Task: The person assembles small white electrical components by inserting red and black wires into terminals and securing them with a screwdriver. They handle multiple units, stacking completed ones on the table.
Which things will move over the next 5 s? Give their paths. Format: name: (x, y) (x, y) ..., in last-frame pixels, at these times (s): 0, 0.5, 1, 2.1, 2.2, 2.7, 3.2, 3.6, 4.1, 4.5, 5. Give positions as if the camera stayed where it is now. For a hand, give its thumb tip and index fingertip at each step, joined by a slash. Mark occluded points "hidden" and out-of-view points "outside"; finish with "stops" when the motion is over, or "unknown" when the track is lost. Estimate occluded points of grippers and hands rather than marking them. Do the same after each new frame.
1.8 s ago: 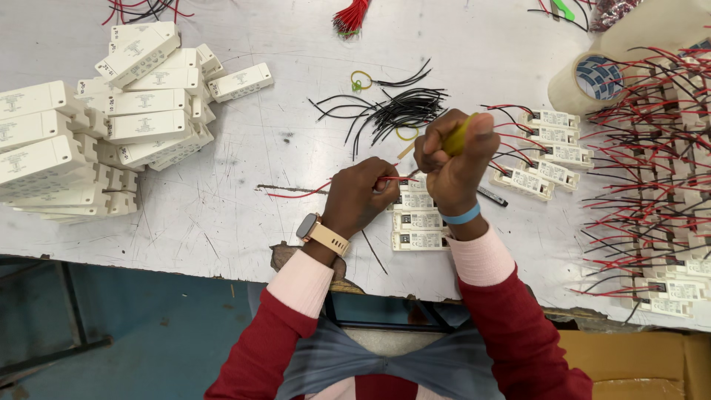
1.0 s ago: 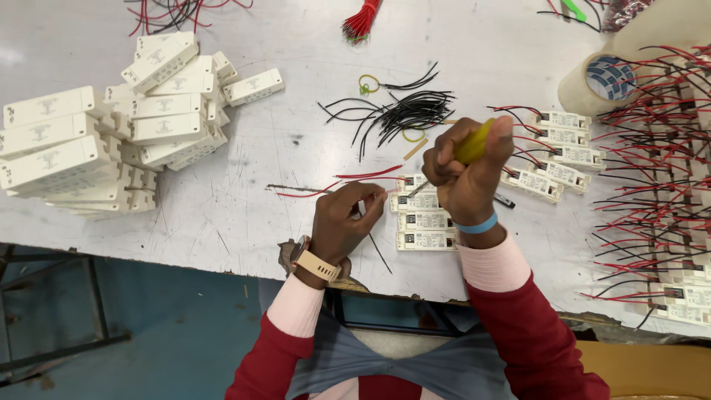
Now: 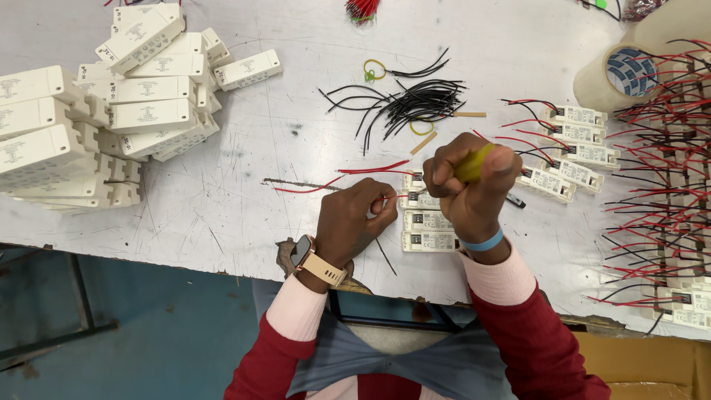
yellow-handled screwdriver: (457, 177) (434, 178) outside (563, 208) (507, 199) (457, 206) (461, 198) (462, 179) (457, 184) (448, 181) (463, 177)
short red wire: (386, 198) (384, 205) (382, 215) (382, 215) (382, 215) (382, 215) (382, 215) (382, 215) hidden hidden hidden
short black wire: hidden hidden hidden (386, 194) (381, 205) (376, 217) (379, 214) (383, 202) (389, 198) stops
left hand: (393, 200)/(390, 195) (401, 201)/(396, 195) (356, 149)/(354, 147) (384, 204)/(387, 193) (387, 207)/(384, 198) (383, 221)/(375, 212) (386, 219)/(379, 211) (385, 207)/(379, 202) (389, 203)/(382, 199) (391, 202)/(383, 198) (388, 202)/(377, 199)
right hand: (511, 153)/(447, 177) (465, 166)/(423, 182) outside outside/(577, 198) (634, 174)/(512, 186) (527, 171)/(458, 199) (525, 161)/(456, 194) (533, 142)/(464, 171) (518, 147)/(453, 178) (498, 141)/(446, 175) (533, 139)/(464, 171)

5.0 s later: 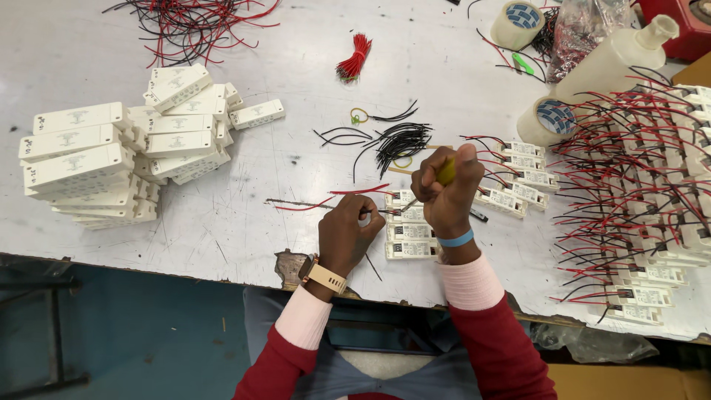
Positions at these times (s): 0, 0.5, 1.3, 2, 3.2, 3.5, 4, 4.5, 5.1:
yellow-handled screwdriver: (433, 184) (424, 189) (437, 182) (441, 160) (418, 163) (424, 169) (510, 242) (509, 247) (522, 246)
white electrical module: (404, 199) (404, 199) (404, 199) (404, 199) (404, 199) (404, 199) (438, 205) (435, 199) (473, 194)
white electrical module: (410, 214) (410, 214) (410, 214) (410, 214) (410, 214) (410, 214) (434, 219) (432, 215) (466, 207)
left hand: (379, 219)/(370, 216) (382, 214)/(374, 211) (386, 213)/(379, 216) (389, 191)/(385, 190) (385, 196)/(378, 199) (388, 194)/(380, 196) (440, 217)/(433, 194) (428, 221)/(425, 191) (457, 225)/(454, 187)
right hand: (474, 152)/(434, 183) (452, 158)/(422, 189) (483, 146)/(442, 177) (483, 116)/(443, 154) (441, 122)/(417, 153) (451, 127)/(423, 154) (471, 223)/(486, 216) (469, 234)/(476, 215) (494, 246)/(516, 224)

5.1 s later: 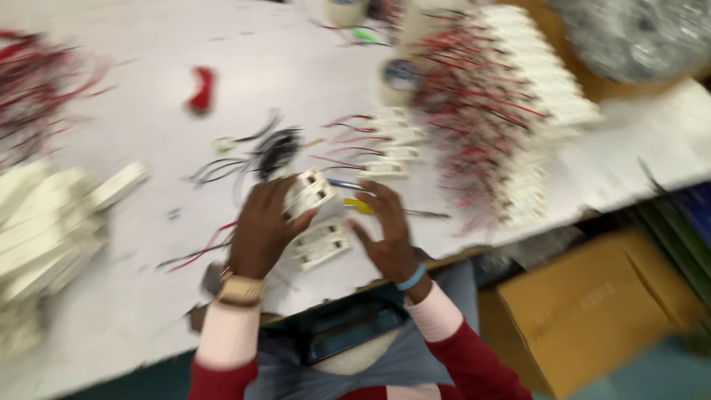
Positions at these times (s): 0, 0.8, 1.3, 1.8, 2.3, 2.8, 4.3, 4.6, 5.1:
white electrical module: (303, 184) (535, 198) (527, 188) (540, 166) (534, 162) (530, 172) (527, 167) (528, 162) (534, 159)
white electrical module: (313, 197) (538, 214) (531, 200) (543, 178) (533, 176) (530, 186) (532, 179) (533, 173) (539, 169)
left hand: (316, 215)/(296, 182) (327, 275)/(311, 236) (333, 281)/(314, 240) (331, 277)/(311, 239) (329, 274)/(313, 239) stops
right hand: (350, 222)/(358, 195) (552, 187)/(555, 173) (520, 173)/(549, 168) (584, 139)/(565, 144) (554, 141)/(578, 143) (556, 160)/(564, 164) (513, 181)/(549, 162) (514, 178)/(560, 164) (502, 179)/(567, 168)

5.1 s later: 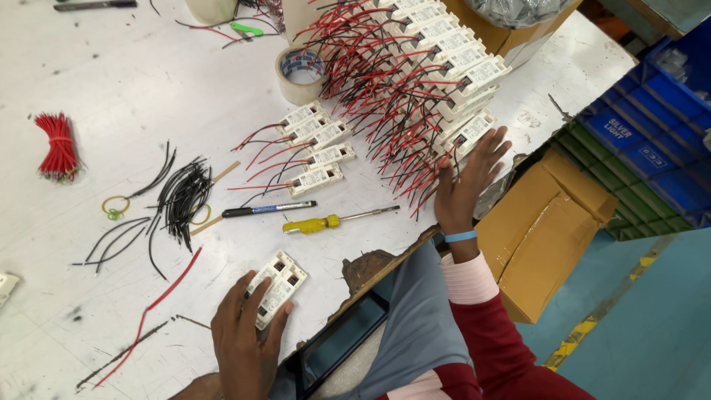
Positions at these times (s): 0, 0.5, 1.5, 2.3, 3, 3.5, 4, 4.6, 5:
yellow-handled screwdriver: (339, 220) (339, 220) (339, 220) (339, 220) (339, 220) (339, 220) (334, 223) (258, 224) (246, 244)
white electrical module: (270, 277) (270, 278) (249, 297) (241, 301) (240, 296) (245, 302) stops
white electrical module: (282, 290) (284, 291) (261, 314) (253, 317) (252, 314) (259, 320) stops
short red wire: (177, 282) (177, 282) (177, 282) (182, 300) (189, 304) (179, 319) (192, 321) (196, 339) (196, 349)
left hand: (289, 307)/(266, 281) (292, 308)/(266, 280) (188, 321)/(186, 292) (177, 303)/(167, 314) (187, 304)/(174, 316) (173, 321)/(165, 319) (188, 323)/(178, 331) (197, 345)/(188, 340) (198, 351)/(194, 350)
right hand: (441, 155)/(496, 130) (444, 155)/(496, 128) (255, 337)/(237, 309) (248, 346)/(226, 316) (247, 345)/(226, 313) (258, 331)/(239, 304) (306, 249)/(299, 232) (222, 232)/(244, 273) (182, 261)/(226, 278)

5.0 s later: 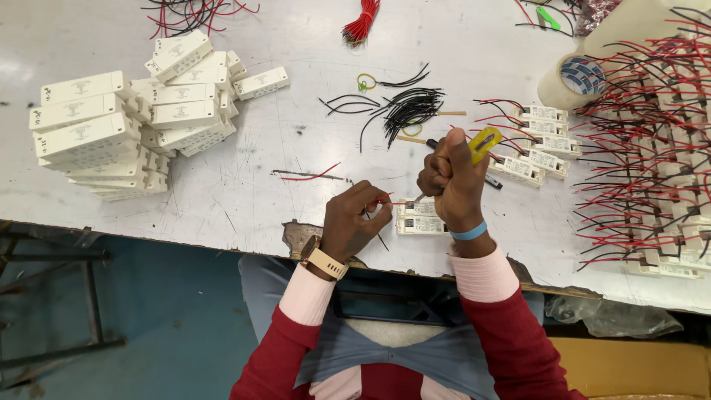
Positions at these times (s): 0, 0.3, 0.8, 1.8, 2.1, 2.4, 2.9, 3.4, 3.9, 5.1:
yellow-handled screwdriver: (455, 168) (456, 165) (457, 165) (460, 184) (458, 180) (458, 183) (491, 191) (518, 238) (500, 248) (457, 163)
short black wire: hidden hidden hidden hidden hidden hidden hidden hidden (366, 113) (406, 201)
left hand: (387, 205)/(385, 202) (388, 204)/(387, 201) (394, 209)/(391, 204) (400, 220)/(394, 221) (400, 217)/(395, 217) (402, 218)/(395, 219) (391, 204)/(391, 197) (349, 153)/(345, 155) (353, 125)/(355, 128) (403, 203)/(400, 201)
right hand: (461, 130)/(457, 168) (461, 133)/(456, 170) (456, 136)/(456, 170) (462, 159)/(453, 191) (457, 161)/(452, 195) (457, 169)/(454, 198) (510, 172)/(480, 203) (479, 214)/(497, 241) (465, 225)/(484, 249) (461, 133)/(461, 166)

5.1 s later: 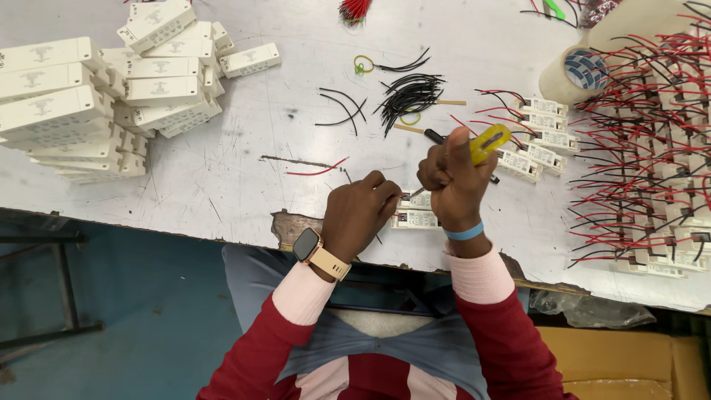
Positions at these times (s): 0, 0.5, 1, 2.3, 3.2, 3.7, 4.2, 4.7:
yellow-handled screwdriver: (459, 163) (453, 158) (455, 163) (495, 252) (479, 192) (465, 193) (458, 200) (506, 211)
short black wire: (398, 196) (398, 192) (403, 197) (372, 192) hidden hidden hidden hidden
short black wire: hidden hidden hidden (362, 104) (389, 217) (389, 215) (395, 216) hidden
left hand: (396, 199)/(393, 196) (396, 198)/(395, 193) (402, 198)/(398, 198) (348, 110)/(349, 108) (393, 220)/(389, 215) (394, 219)/(388, 214) (394, 221)/(390, 218) (391, 210)/(394, 196)
right hand: (465, 130)/(461, 165) (453, 132)/(450, 164) (453, 139)/(447, 169) (482, 225)/(482, 256) (550, 183)/(484, 205) (521, 185)/(466, 206) (513, 196)/(457, 215) (494, 196)/(477, 211)

